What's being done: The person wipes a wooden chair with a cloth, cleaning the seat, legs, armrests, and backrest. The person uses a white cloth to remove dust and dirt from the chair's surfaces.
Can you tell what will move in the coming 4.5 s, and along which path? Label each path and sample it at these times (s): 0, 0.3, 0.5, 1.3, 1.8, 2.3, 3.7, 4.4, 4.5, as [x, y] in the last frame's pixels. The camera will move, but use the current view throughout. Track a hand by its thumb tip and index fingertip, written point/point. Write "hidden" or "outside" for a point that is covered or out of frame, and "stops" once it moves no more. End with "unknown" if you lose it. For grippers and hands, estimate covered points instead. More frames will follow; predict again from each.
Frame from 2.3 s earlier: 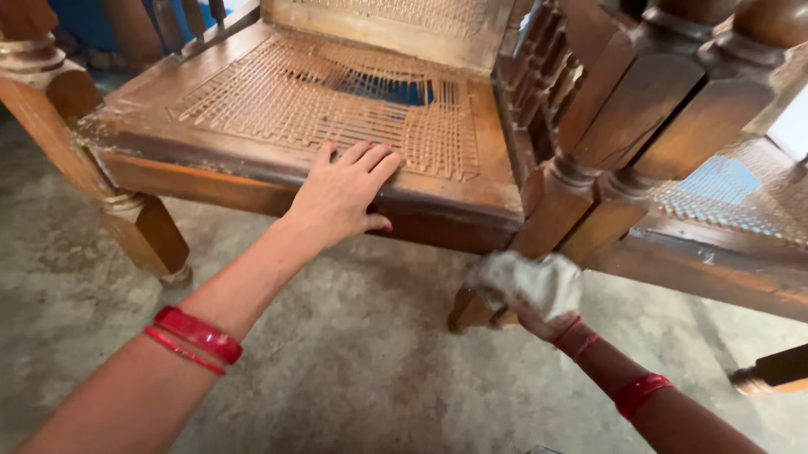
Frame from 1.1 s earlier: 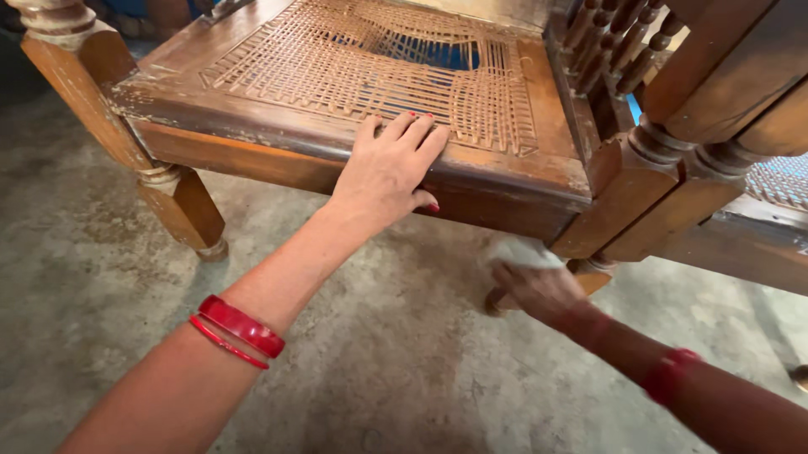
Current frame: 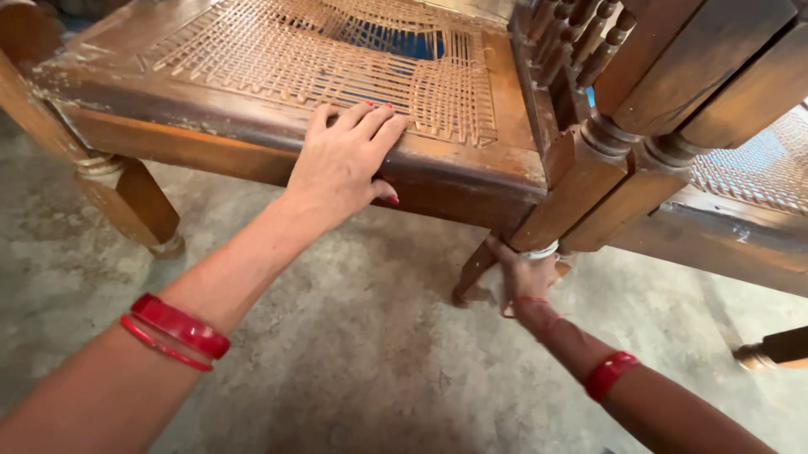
white cloth: [540, 252] [545, 262] [527, 268] [507, 278] [548, 259] [540, 263] [510, 292] [472, 301] [453, 285]
right hand: [492, 245]/[515, 228] [492, 249]/[513, 230] [484, 250]/[514, 235] [498, 294]/[472, 269] [482, 272]/[473, 251] [471, 281]/[469, 261] [479, 277]/[468, 268] [459, 304]/[451, 294] [451, 298]/[442, 288]

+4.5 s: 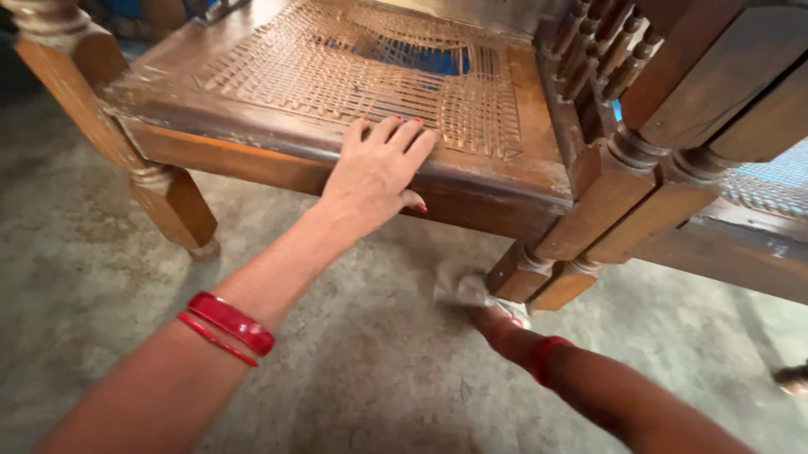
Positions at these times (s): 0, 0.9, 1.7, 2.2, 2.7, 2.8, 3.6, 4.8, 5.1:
white cloth: [475, 294] [479, 298] [756, 136] [630, 232] [591, 298] [592, 304] [308, 70] [536, 109] [416, 74]
left hand: [422, 209]/[429, 133] [423, 212]/[431, 132] [540, 249]/[566, 155] [541, 236]/[566, 154] [540, 239]/[570, 157] [539, 239]/[571, 159] [283, 157]/[225, 53] [202, 152]/[185, 64] [199, 148]/[175, 62]
right hand: [472, 307]/[464, 296] [474, 315]/[465, 304] [690, 186]/[733, 138] [621, 261]/[606, 236] [571, 323]/[557, 309] [572, 336]/[548, 323] [258, 103]/[257, 82] [479, 128]/[496, 136] [381, 95]/[386, 102]

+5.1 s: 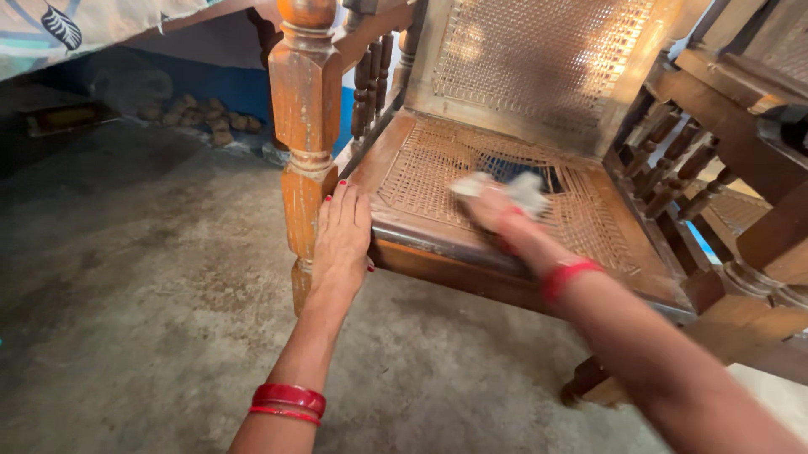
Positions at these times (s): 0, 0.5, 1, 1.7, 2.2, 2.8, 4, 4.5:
white cloth: [508, 192] [628, 259] [395, 183] [415, 206] [646, 280] [532, 263] [574, 276] [430, 237]
left hand: [356, 254]/[361, 192] [366, 257]/[369, 198] [367, 254]/[368, 196] [349, 256]/[369, 201] [372, 264]/[370, 203] [343, 243]/[363, 205] [384, 225]/[379, 204] [382, 212]/[370, 187]
right hand: [477, 207]/[477, 210] [617, 254]/[614, 248] [391, 202]/[389, 196] [407, 227]/[414, 217] [607, 268]/[621, 266] [529, 283]/[533, 263] [551, 287]/[563, 269] [438, 260]/[437, 250]

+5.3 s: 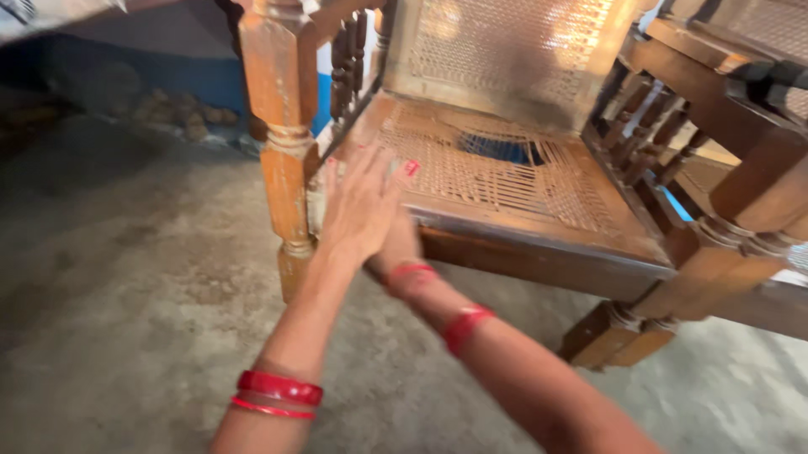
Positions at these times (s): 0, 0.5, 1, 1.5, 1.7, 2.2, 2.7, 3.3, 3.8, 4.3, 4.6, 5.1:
white cloth: [323, 197] [504, 226] [465, 214] [415, 194] [381, 171] [580, 220] [557, 214] [426, 188] [444, 162] [563, 193] [426, 158] [575, 200]
left hand: [404, 179]/[387, 152] [374, 180]/[356, 149] [386, 197]/[367, 168] [379, 194]/[357, 154] [370, 186]/[344, 154] [418, 198]/[395, 178] [419, 165]/[392, 150] [404, 169]/[378, 148] [390, 162]/[361, 136] [386, 161]/[350, 142] [387, 157]/[354, 133] [391, 161]/[359, 131]
right hand: [369, 218]/[369, 201] [492, 240]/[499, 216] [463, 235]/[461, 212] [401, 222]/[405, 202] [365, 216]/[367, 195] [542, 226]/[567, 214] [564, 227]/[562, 228] [431, 206]/[419, 187] [425, 178]/[436, 167] [546, 203]/[551, 196] [419, 171]/[424, 167] [562, 214]/[563, 211]

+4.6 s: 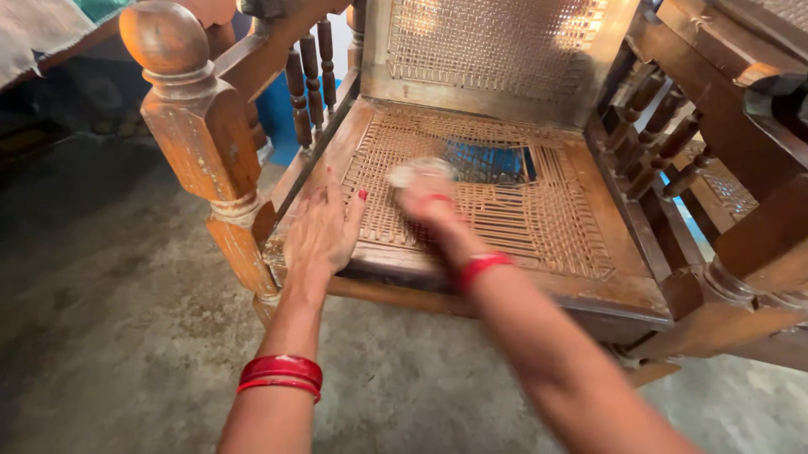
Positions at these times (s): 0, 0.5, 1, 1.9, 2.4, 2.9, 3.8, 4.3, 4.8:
white cloth: [419, 174] [585, 227] [605, 254] outside outside outside outside outside outside
left hand: [362, 198]/[326, 168] [365, 202]/[331, 167] [401, 229]/[379, 194] [605, 290]/[581, 250] outside outside outside outside outside
right hand: [412, 189]/[418, 182] [569, 244]/[571, 238] [596, 275]/[584, 260] [802, 294]/outside outside outside outside outside outside

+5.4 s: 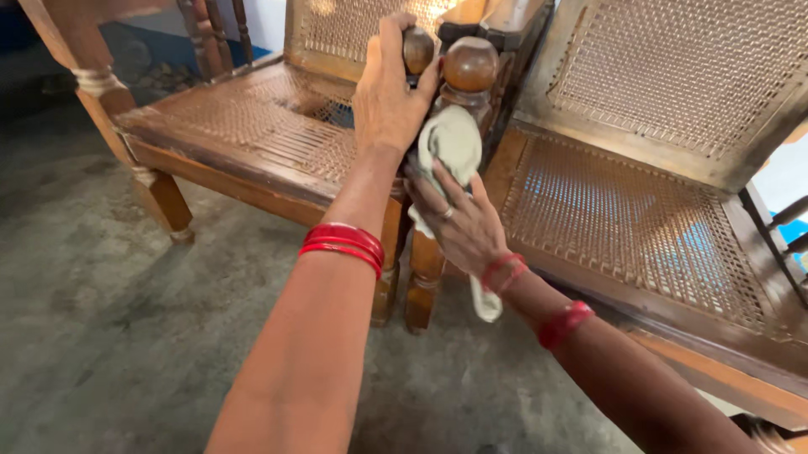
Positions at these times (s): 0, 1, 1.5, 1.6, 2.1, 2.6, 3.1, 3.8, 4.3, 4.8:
white cloth: [449, 158] [418, 288] [417, 300] [412, 318] [460, 317] [467, 328] [452, 327] [446, 301] [464, 322] [414, 297]
left hand: [438, 61]/[410, 19] [444, 252]/[366, 172] [445, 242]/[367, 169] [445, 244]/[368, 170] [445, 249]/[369, 174] [446, 249]/[372, 177] [448, 249]/[373, 175] [448, 249]/[372, 174] [401, 285]/[373, 223] [400, 288]/[404, 273]
right hand: [438, 235]/[415, 201] [417, 308]/[402, 288] [425, 328]/[413, 318] [426, 338]/[412, 329] [467, 296]/[457, 289] [452, 296]/[450, 286] [445, 302]/[454, 288] [417, 280]/[437, 266] [467, 303]/[477, 286] [425, 291]/[415, 285]

